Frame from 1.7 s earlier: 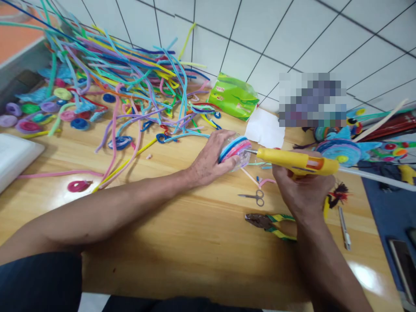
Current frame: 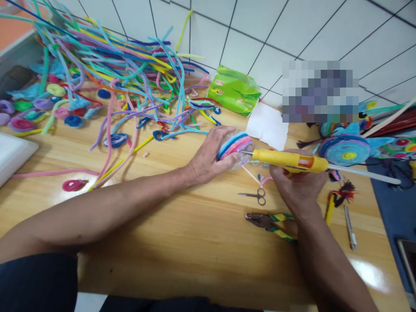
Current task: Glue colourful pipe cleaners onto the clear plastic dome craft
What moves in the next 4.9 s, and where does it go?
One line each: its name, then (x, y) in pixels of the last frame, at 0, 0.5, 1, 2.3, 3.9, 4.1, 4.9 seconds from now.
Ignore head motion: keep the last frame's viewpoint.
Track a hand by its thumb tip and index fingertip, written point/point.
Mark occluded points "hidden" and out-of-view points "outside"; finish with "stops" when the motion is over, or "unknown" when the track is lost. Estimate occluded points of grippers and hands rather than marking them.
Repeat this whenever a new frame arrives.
right hand: (275, 163)/(278, 157) (274, 163)/(278, 158) (275, 162)/(280, 157) (272, 161)/(277, 158) (273, 161)/(277, 166) (274, 160)/(279, 164) (274, 158)/(279, 163)

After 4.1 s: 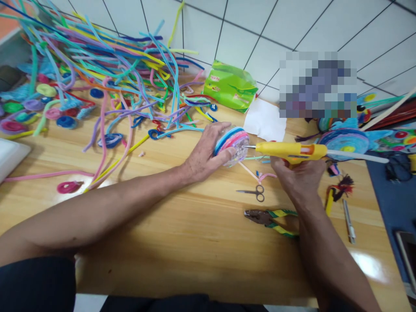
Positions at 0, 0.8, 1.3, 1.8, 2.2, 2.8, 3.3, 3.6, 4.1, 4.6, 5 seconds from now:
yellow hot glue gun: (292, 152) (291, 151) (285, 157) (284, 158) (288, 163) (255, 181) stops
clear plastic dome with pipe cleaner rings: (232, 146) (232, 145) (229, 142) (227, 137) (228, 135) (228, 141) stops
left hand: (233, 154)/(233, 126) (232, 153)/(232, 126) (228, 144)/(226, 122) (225, 133)/(222, 118) (218, 117)/(226, 120) (227, 137)/(224, 120) (230, 139)/(227, 122) stops
right hand: (271, 156)/(276, 160) (271, 154)/(277, 159) (267, 155)/(271, 155) (263, 155)/(267, 152) (266, 166)/(272, 155) (253, 181)/(248, 171) stops

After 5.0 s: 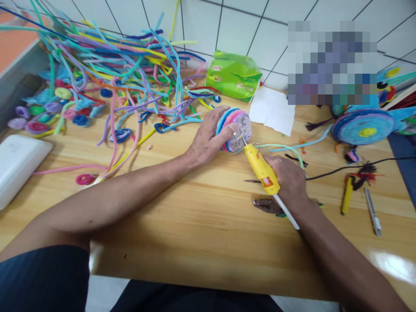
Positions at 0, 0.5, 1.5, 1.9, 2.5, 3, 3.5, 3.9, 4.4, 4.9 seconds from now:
yellow hot glue gun: (262, 169) (262, 169) (263, 168) (263, 168) (265, 168) (264, 170) (265, 169) (264, 172) (265, 173) (285, 168)
left hand: (233, 129)/(231, 111) (234, 129)/(233, 111) (235, 127)/(232, 110) (235, 129)/(232, 111) (234, 129)/(233, 111) (236, 129)/(234, 112) (235, 129)/(232, 111) (235, 129)/(233, 111) (236, 131)/(235, 113) (221, 108)/(227, 110)
right hand: (260, 170)/(256, 161) (261, 169)/(256, 160) (264, 167)/(255, 159) (262, 169)/(256, 159) (263, 168)/(256, 160) (264, 170)/(256, 161) (264, 170)/(256, 162) (262, 171)/(256, 162) (263, 170)/(257, 161) (268, 164)/(267, 161)

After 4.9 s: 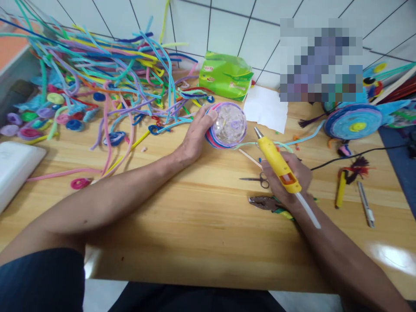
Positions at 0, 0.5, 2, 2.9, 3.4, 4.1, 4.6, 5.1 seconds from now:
yellow hot glue gun: (279, 165) (266, 164) (323, 133) (300, 140) (292, 144) (287, 146) stops
clear plastic dome with pipe cleaner rings: (227, 126) (226, 127) (230, 131) (233, 134) stops
left hand: (213, 108)/(220, 110) (212, 110)/(223, 114) (222, 124)/(226, 111) (236, 142)/(233, 116) (234, 142)/(236, 119) stops
right hand: (263, 161)/(262, 158) (257, 164)/(256, 157) (291, 141)/(296, 140) (274, 155)/(275, 149) (271, 157)/(271, 155) (266, 158)/(267, 157) stops

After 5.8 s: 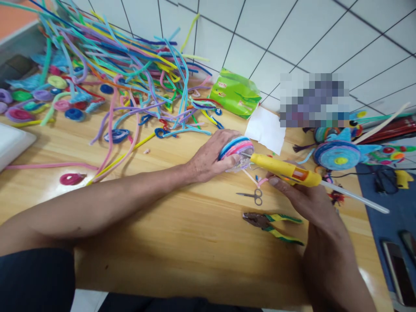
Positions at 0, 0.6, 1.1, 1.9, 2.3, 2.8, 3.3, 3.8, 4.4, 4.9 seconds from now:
right hand: (266, 177)/(267, 178) (267, 178)/(268, 177) (266, 177)/(267, 178) (265, 176)/(265, 177) (266, 177)/(266, 177) (267, 176)/(267, 175) (266, 176)/(267, 174) (267, 174)/(269, 173) (267, 173)/(267, 170) (269, 174)/(267, 169)

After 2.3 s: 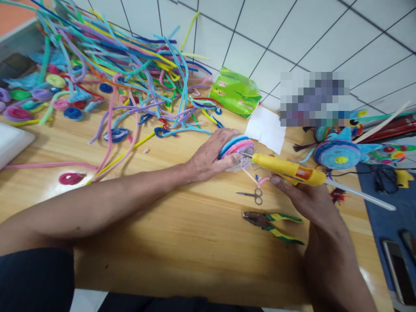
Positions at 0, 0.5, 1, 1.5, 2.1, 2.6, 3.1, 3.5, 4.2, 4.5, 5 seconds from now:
yellow hot glue gun: (289, 170) (289, 169) (288, 169) (292, 167) (291, 167) (291, 167) (341, 155) (334, 184) (337, 195) (338, 200) (338, 200)
clear plastic dome with pipe cleaner rings: (237, 153) (236, 153) (237, 153) (237, 153) (237, 153) (237, 153) (238, 153) (236, 153) (235, 153) (236, 152) (232, 144)
left hand: (238, 159)/(244, 137) (240, 158)/(244, 137) (239, 159)/(244, 138) (239, 159)/(244, 137) (239, 158)/(243, 137) (237, 159)/(243, 138) (237, 158)/(242, 138) (236, 156)/(240, 135) (237, 156)/(240, 134) (237, 154)/(238, 133) (232, 144)/(231, 122)
right hand: (266, 176)/(267, 176) (268, 175)/(268, 174) (266, 175)/(267, 173) (267, 173)/(269, 173) (267, 172)/(267, 169) (270, 173)/(267, 168) (301, 161)/(301, 164) (314, 185)/(317, 189) unknown

